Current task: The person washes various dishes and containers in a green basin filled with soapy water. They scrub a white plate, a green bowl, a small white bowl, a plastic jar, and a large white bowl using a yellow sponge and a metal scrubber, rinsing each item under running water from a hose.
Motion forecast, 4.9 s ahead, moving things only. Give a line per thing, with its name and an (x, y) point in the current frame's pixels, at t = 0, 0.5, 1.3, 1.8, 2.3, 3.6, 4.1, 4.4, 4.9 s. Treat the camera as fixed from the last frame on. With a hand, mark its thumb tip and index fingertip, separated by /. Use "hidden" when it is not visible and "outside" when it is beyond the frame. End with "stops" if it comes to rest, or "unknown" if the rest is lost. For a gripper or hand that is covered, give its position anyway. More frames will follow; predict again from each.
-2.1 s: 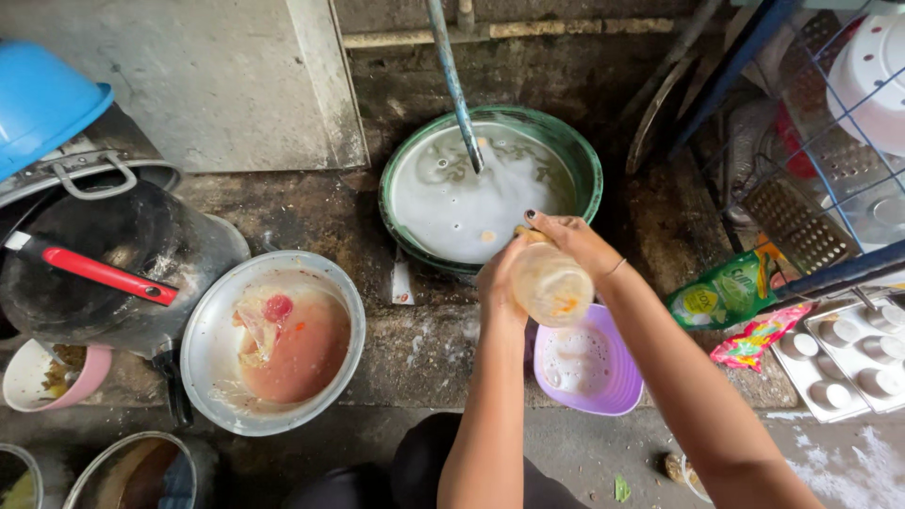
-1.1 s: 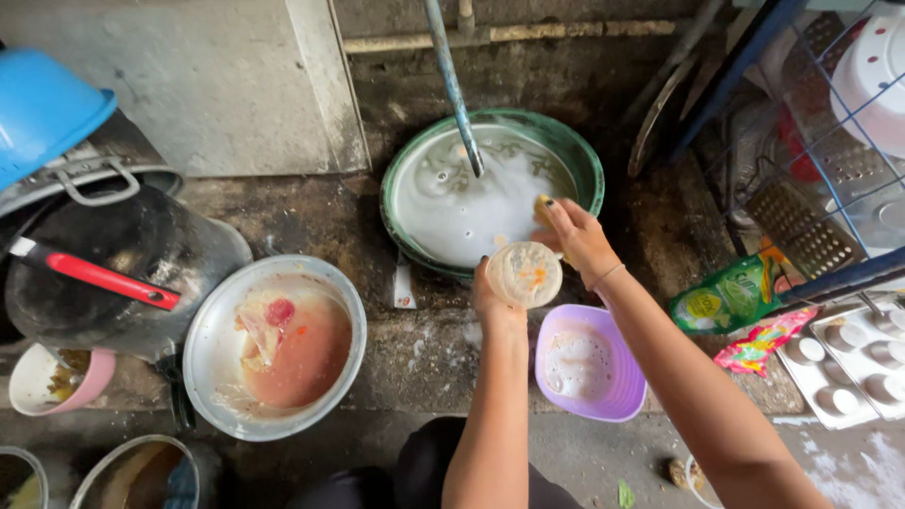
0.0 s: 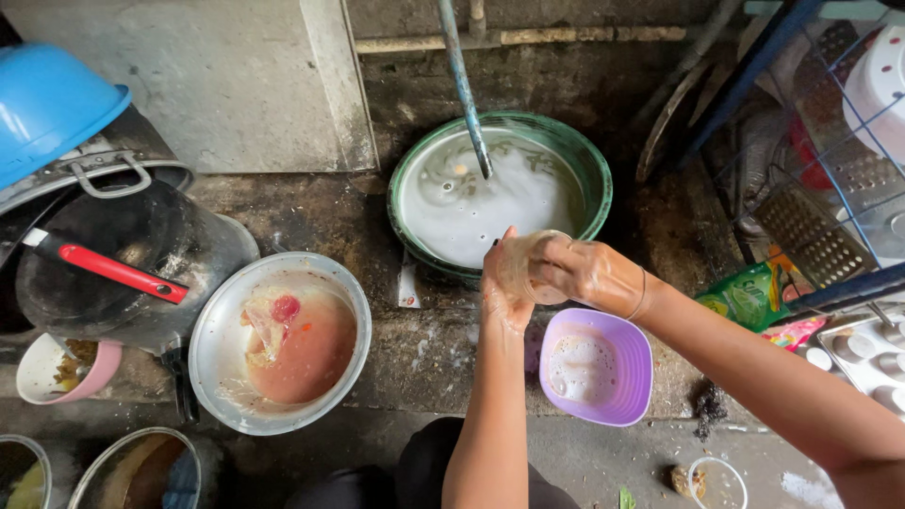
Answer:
clear plastic jar: (539, 267) (548, 269) (557, 277) (554, 276) (550, 278) (567, 270) (556, 299) (545, 281) (534, 268)
yellow sponge: (558, 248) (547, 269) (547, 277) (550, 281) (553, 286) (621, 232) (574, 268) (574, 285) (573, 307)
left hand: (494, 242)/(513, 226) (514, 242)/(526, 228) (530, 246)/(532, 234) (524, 247)/(528, 239) (525, 246)/(521, 230) (527, 241)/(552, 234) (510, 250)/(533, 290) (475, 259)/(515, 248) (475, 262)/(510, 243)
right hand: (556, 284)/(532, 267) (567, 285)/(547, 275) (540, 283)/(539, 265) (546, 294)/(535, 276) (547, 255)/(523, 255) (588, 231)/(584, 240) (551, 256)/(544, 248) (555, 264)/(542, 263) (563, 262)/(550, 260)

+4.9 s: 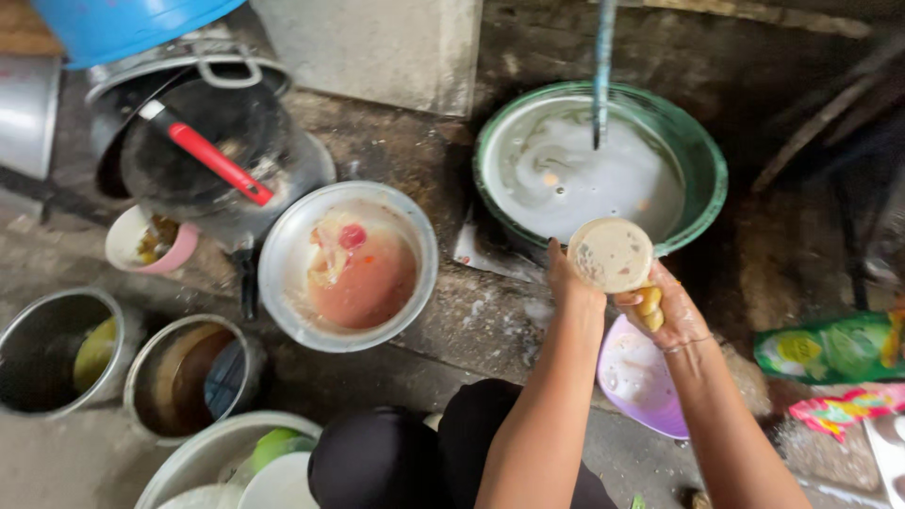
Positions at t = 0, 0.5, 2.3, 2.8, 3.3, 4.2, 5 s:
clear plastic jar: (609, 256) (450, 210) hidden hidden hidden hidden hidden
yellow sponge: (648, 305) (534, 228) (839, 306) outside (678, 413) (435, 229) (507, 276)
dirty aluminium basin: (348, 266) (348, 266) (348, 266) (348, 266) (348, 266) (345, 264) (391, 181)
crumpled plastic wrapper with red scraps: (339, 247) (339, 247) (799, 303) outside hidden hidden hidden
left hand: (548, 238)/(588, 225) (449, 214)/(422, 192) unknown
right hand: (648, 256)/(633, 251) (502, 227)/(494, 223) (807, 310)/(823, 304) outside outside/(762, 500) (423, 240)/(428, 225) (506, 246)/(497, 240)

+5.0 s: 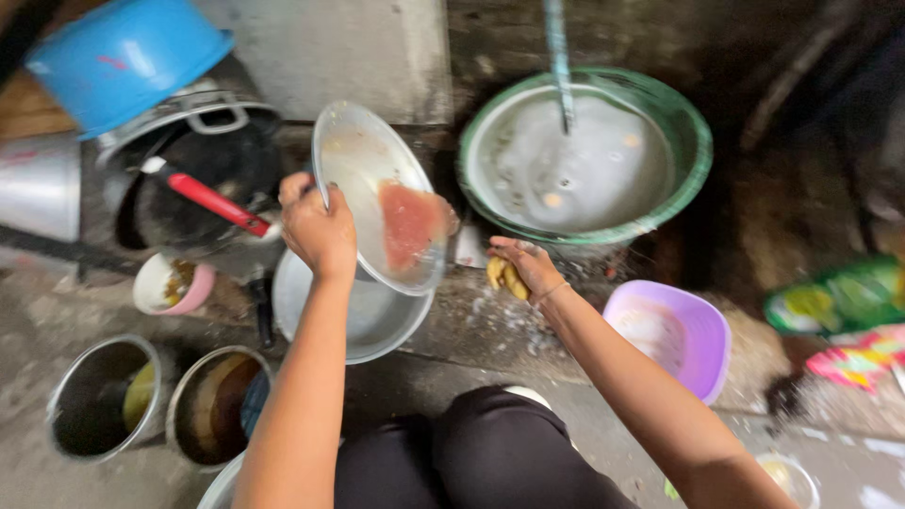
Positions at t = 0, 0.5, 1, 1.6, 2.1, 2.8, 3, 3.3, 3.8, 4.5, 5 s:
yellow sponge: (506, 276) (679, 232) (644, 188) (623, 180) (628, 178) (508, 181) (513, 188) (520, 197) (487, 238) (483, 228) (732, 279)
dirty aluminium basin: (379, 198) (437, 121) (532, 126) (559, 153) (468, 82) (462, 165) (457, 151) (469, 157) (470, 152) (455, 155) (466, 138)
dark metal scrubber: (785, 399) (785, 399) (785, 399) (785, 399) (785, 399) (785, 399) (785, 399) (785, 399) (785, 399) (785, 399) (782, 380)
left hand: (334, 191)/(331, 199) (400, 152)/(400, 143) (502, 175)/(486, 161) (516, 186)/(505, 170) (448, 163)/(437, 93) (432, 241)/(410, 212) (440, 235)/(396, 200) (438, 235)/(398, 191) (441, 227)/(404, 185) (435, 231)/(427, 226) (443, 226)/(436, 215)
right hand: (502, 247)/(493, 242) (660, 211)/(661, 201) (641, 177)/(642, 169) (619, 185)/(623, 174) (623, 185)/(627, 173) (517, 197)/(497, 186) (461, 242)/(451, 236) (529, 219)/(515, 210) (519, 240)/(500, 235) (513, 247)/(492, 230) (764, 308)/(738, 293)

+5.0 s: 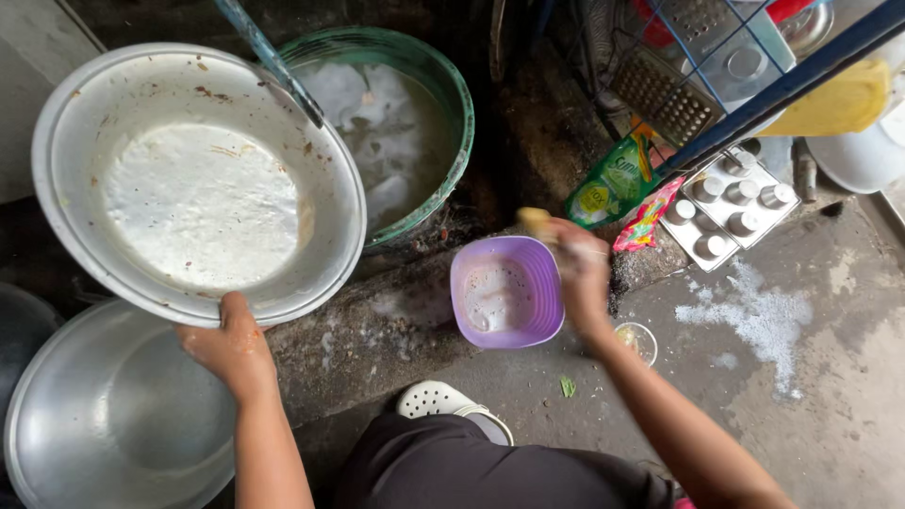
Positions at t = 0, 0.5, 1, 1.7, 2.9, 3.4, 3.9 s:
yellow sponge: (536, 222) (612, 251) (583, 206) (383, 167) (309, 226) (313, 191) (463, 193)
dirty aluminium basin: (199, 185) (192, 192) (195, 188) (208, 212) (223, 205) (236, 201) (214, 197)
dark metal scrubber: (581, 273) (591, 258) (560, 226) (389, 195) (278, 232) (279, 195) hidden
left hand: (231, 298)/(215, 287) (228, 305)/(195, 292) (230, 306)/(192, 290) (222, 316)/(152, 301) (243, 310)/(191, 292) (255, 304)/(203, 288) (244, 299)/(226, 285)
right hand: (568, 238)/(545, 231) (599, 271)/(604, 247) (574, 233)/(567, 201) (392, 182)/(387, 165) (335, 224)/(313, 232) (342, 199)/(313, 198) (469, 213)/(463, 190)

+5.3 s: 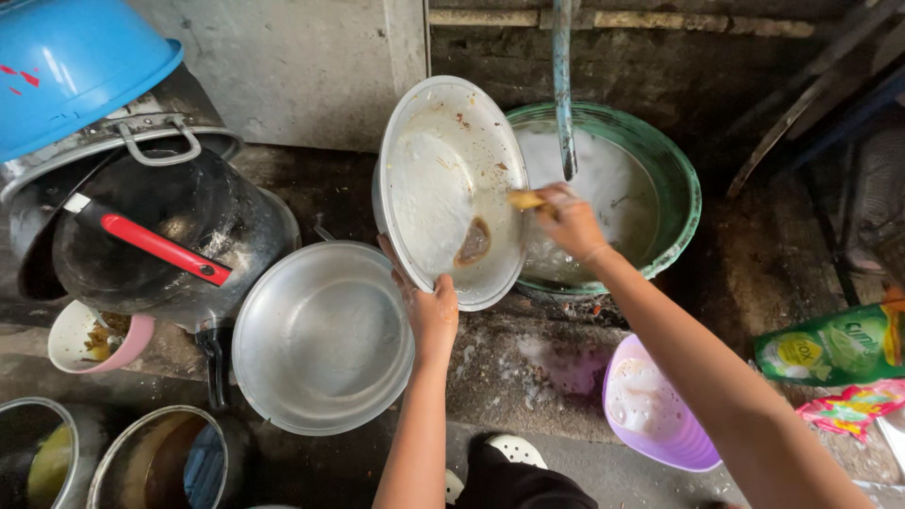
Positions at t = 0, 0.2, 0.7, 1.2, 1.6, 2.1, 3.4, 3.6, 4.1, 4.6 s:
yellow sponge: (526, 199) (449, 249) (444, 275) (445, 270) (445, 272) (457, 273) (481, 161) (495, 234) (502, 190) (489, 203)
dirty aluminium basin: (451, 194) (447, 194) (430, 189) (446, 194) (468, 202) (476, 198) (500, 215) (497, 214) (498, 216) (483, 212)
left hand: (437, 277)/(379, 239) (437, 280)/(378, 245) (429, 277)/(369, 245) (431, 275)/(394, 248) (446, 272)/(437, 261) (447, 273)/(405, 237) (466, 295)/(431, 244) (468, 292)/(421, 244) (475, 291)/(430, 248) (462, 291)/(410, 248)
right hand: (538, 213)/(533, 197) (461, 270)/(453, 265) (477, 299)/(451, 268) (485, 305)/(449, 263) (479, 310)/(450, 274) (497, 296)/(467, 283) (490, 170)/(490, 148) (501, 240)/(507, 222) (510, 189)/(508, 172) (500, 216)/(494, 200)

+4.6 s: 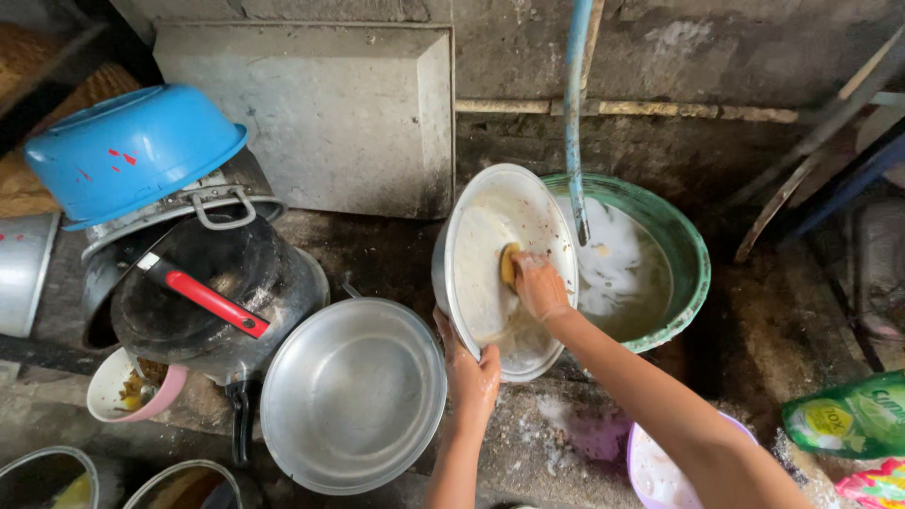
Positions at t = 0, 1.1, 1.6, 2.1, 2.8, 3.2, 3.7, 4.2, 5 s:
yellow sponge: (511, 264) (494, 213) (514, 234) (526, 291) (478, 206) (500, 198) (527, 187) (572, 196) (590, 292)
dirty aluminium basin: (506, 273) (522, 274) (503, 281) (489, 273) (509, 284) (526, 300) (522, 295) (521, 293) (516, 276)
left hand: (485, 347)/(438, 304) (492, 349)/(447, 305) (469, 342)/(439, 296) (461, 341)/(425, 287) (462, 341)/(439, 286) (466, 316)/(463, 302) (454, 313)/(446, 292) (457, 312)/(460, 305) (456, 307)/(457, 304)
right hand: (521, 277)/(515, 262) (496, 234)/(493, 222) (534, 247)/(519, 236) (543, 302)/(530, 287) (487, 206)/(481, 195) (460, 252)/(455, 252) (528, 189)/(524, 183) (571, 187)/(567, 190) (602, 271)/(608, 263)

